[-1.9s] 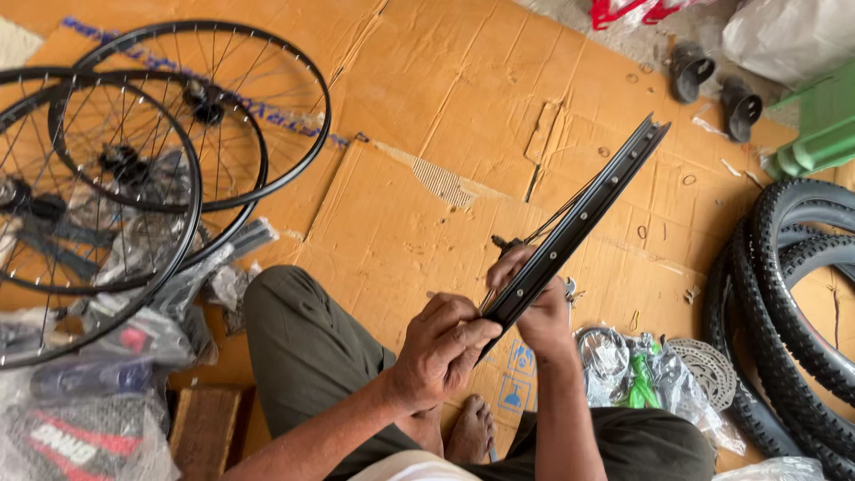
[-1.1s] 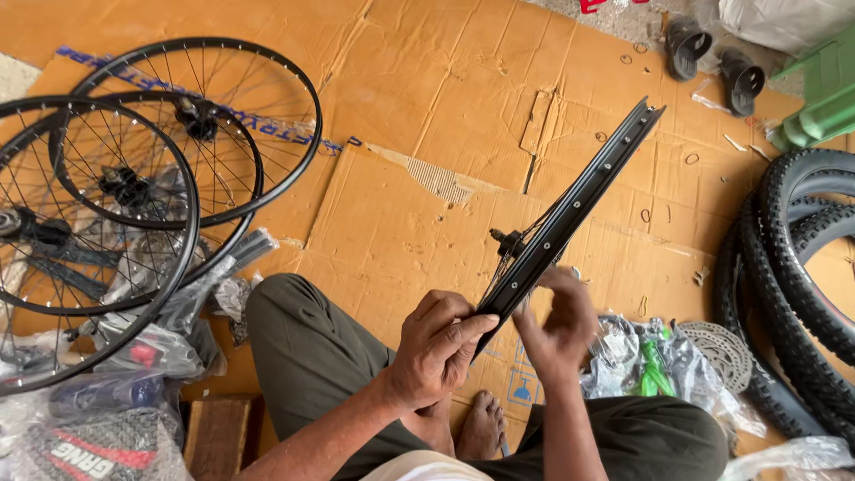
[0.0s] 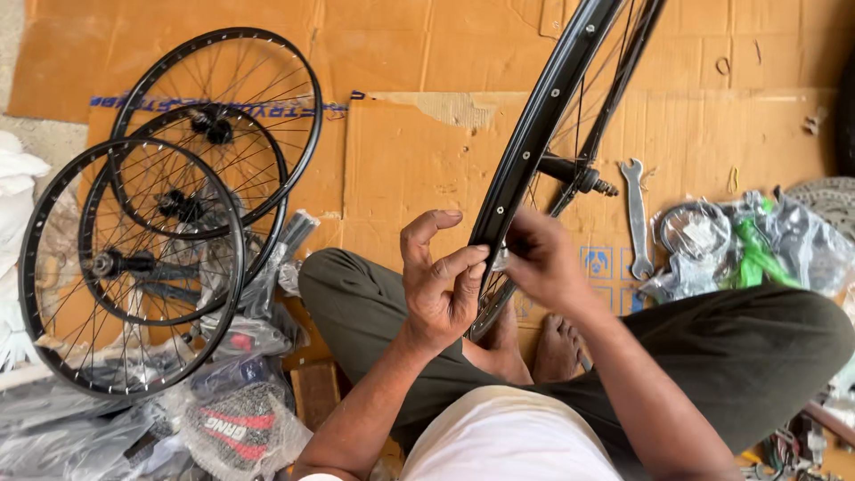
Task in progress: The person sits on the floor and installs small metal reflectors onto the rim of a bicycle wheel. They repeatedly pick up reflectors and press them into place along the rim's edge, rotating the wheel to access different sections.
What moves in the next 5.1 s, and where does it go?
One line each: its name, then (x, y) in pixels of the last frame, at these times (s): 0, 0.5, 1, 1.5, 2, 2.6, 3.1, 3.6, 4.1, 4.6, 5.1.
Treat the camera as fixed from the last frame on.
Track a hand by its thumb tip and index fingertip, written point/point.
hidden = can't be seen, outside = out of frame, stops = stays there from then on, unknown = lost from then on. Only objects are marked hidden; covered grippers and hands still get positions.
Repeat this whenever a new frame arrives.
black spoked bicycle wheel: (554, 160) (556, 177) (562, 180) (572, 176) (569, 174) (554, 182) (557, 176) (553, 159) (563, 154) (548, 163) (545, 166)
left hand: (484, 260)/(484, 248) (491, 266)/(489, 248) (494, 267)/(489, 256) (491, 266)/(496, 255) (488, 263)/(488, 257) (489, 259)/(486, 246) (490, 262)/(487, 249) (485, 261)/(490, 242) (481, 276)/(481, 235) stops
right hand: (488, 253)/(491, 228) (489, 281)/(489, 249) (500, 277)/(504, 242) (516, 272)/(504, 251) (507, 243)/(508, 256) (498, 288)/(494, 251) (491, 267)/(501, 231) (508, 277)/(504, 249) (524, 264)/(528, 231) (517, 271)/(517, 246) (520, 269)/(522, 235)

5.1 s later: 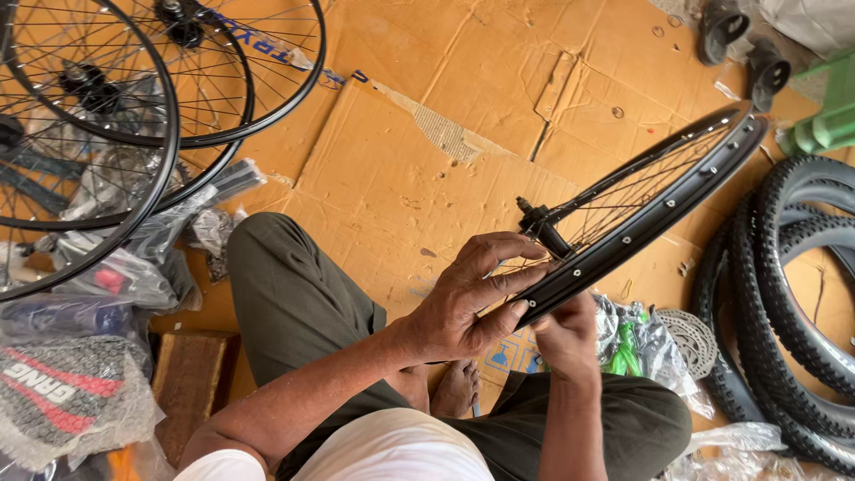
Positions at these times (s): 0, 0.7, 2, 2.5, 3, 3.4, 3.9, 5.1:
black spoked bicycle wheel: (608, 234) (616, 226) (603, 225) (607, 220) (597, 237) (598, 230) (591, 232) (583, 239)
left hand: (527, 308)/(545, 273) (528, 295)/(543, 258) (493, 291)/(500, 226) (498, 294)/(507, 234) (512, 295)/(535, 260) (513, 291)/(536, 258) (514, 293)/(534, 260) (521, 294)/(543, 261)
right hand: (533, 313)/(535, 283) (522, 306)/(547, 286) (500, 311)/(492, 264) (493, 305)/(491, 270) (509, 293)/(511, 242) (500, 276)/(508, 250) (551, 301)/(541, 246) (511, 276)/(520, 236)

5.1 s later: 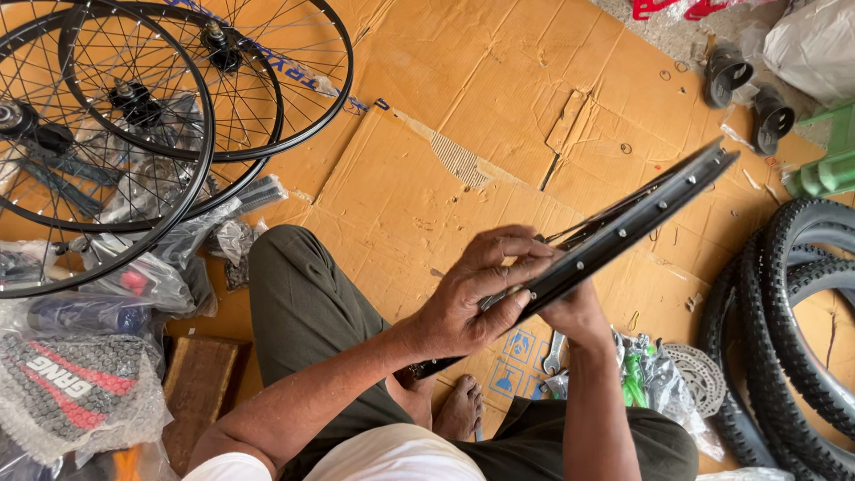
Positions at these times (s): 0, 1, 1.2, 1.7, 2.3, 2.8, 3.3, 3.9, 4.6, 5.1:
black spoked bicycle wheel: (588, 254) (578, 250) (594, 259) (596, 261) (597, 246) (588, 251) (604, 251) (604, 251) (599, 254) (602, 240)
left hand: (530, 298)/(551, 266) (521, 281)/(541, 240) (527, 284)/(546, 244) (548, 294)/(570, 255) (548, 304)/(576, 253) (540, 301)/(572, 252) (550, 302)/(584, 256) (557, 305)/(590, 254) (552, 303)/(585, 255) (556, 298)/(568, 259)
right hand: (518, 292)/(527, 254) (510, 302)/(530, 266) (533, 303)/(524, 275) (503, 286)/(513, 275) (546, 313)/(561, 283) (533, 304)/(539, 294) (584, 311)/(585, 319) (567, 321)/(575, 291) (567, 338)/(568, 296) (541, 302)/(554, 279)

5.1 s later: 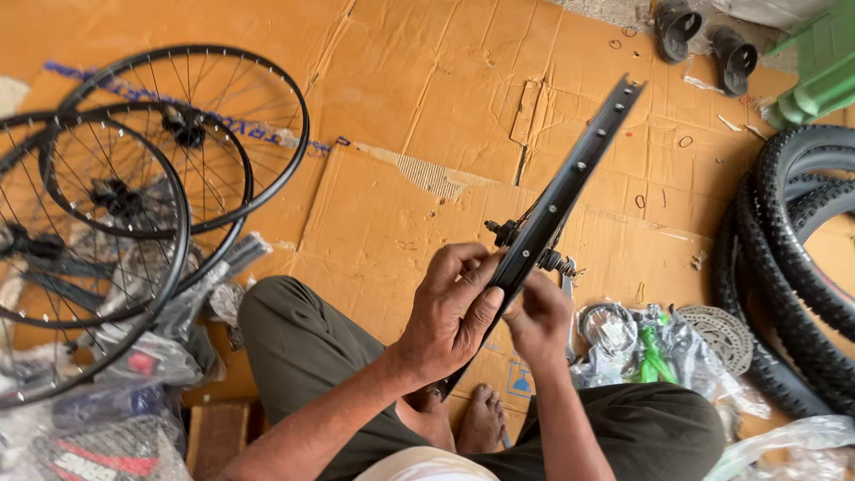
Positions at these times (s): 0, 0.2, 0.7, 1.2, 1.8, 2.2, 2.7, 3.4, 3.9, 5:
black spoked bicycle wheel: (541, 227) (538, 227) (544, 232) (534, 239) (531, 241) (533, 236) (528, 235) (530, 235) (537, 240) (542, 226)
left hand: (503, 293)/(506, 254) (496, 288)/(504, 248) (485, 290)/(504, 254) (475, 286)/(493, 260) (480, 297)/(488, 257) (479, 300)/(489, 255) (470, 299)/(482, 259) (477, 302)/(488, 260) (481, 307)/(492, 264) (477, 309)/(489, 303)
right hand: (504, 299)/(515, 273) (499, 297)/(496, 267) (464, 284)/(475, 274) (517, 327)/(499, 281) (474, 294)/(484, 263) (473, 280)/(484, 260) (497, 319)/(497, 277) (498, 320)/(493, 280) (489, 305)/(494, 276) (519, 274)/(528, 263)

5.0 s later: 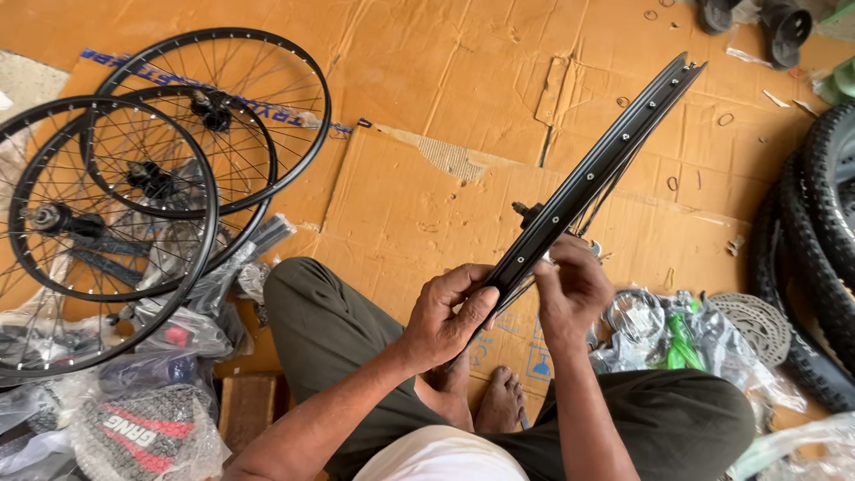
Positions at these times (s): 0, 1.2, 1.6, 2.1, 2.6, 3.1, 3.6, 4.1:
black spoked bicycle wheel: (564, 211) (557, 228) (572, 224) (595, 213) (593, 223) (588, 223) (592, 219) (594, 219)
small silver spoke key: (546, 258) (519, 300) (528, 303) (541, 313) hidden hidden hidden hidden
left hand: (495, 292)/(507, 287) (516, 286)/(523, 251) (520, 287)/(532, 250) (516, 302)/(531, 262) (518, 303)/(531, 264) (514, 299)/(526, 261) (521, 299)/(533, 262) (520, 298)/(533, 259)
right hand: (539, 260)/(549, 249) (498, 294)/(506, 281) (511, 308)/(516, 297) (530, 312)/(539, 301) (523, 303)/(531, 287) (536, 308)/(545, 289) (533, 297)/(538, 289) (536, 299)/(548, 289)

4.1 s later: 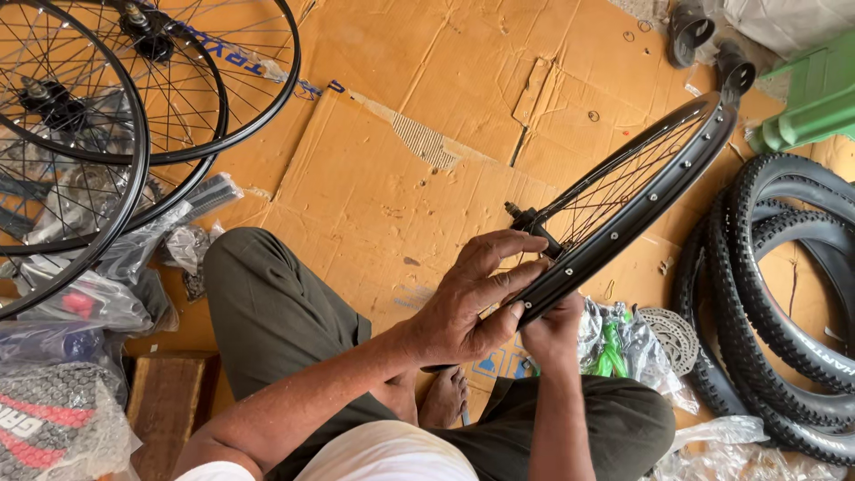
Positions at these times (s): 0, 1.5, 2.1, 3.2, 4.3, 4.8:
black spoked bicycle wheel: (594, 227) (597, 224) (598, 229) (579, 238) (574, 232) (574, 231)
left hand: (523, 304)/(543, 265) (503, 298)/(513, 273) (537, 299)/(553, 257) (527, 290)/(550, 250) (522, 291)/(545, 251) (520, 285)/(543, 244)
right hand: (512, 297)/(523, 288) (534, 302)/(568, 284) (495, 282)/(507, 257) (506, 264)/(512, 257) (500, 267)/(508, 250) (517, 290)/(531, 268)

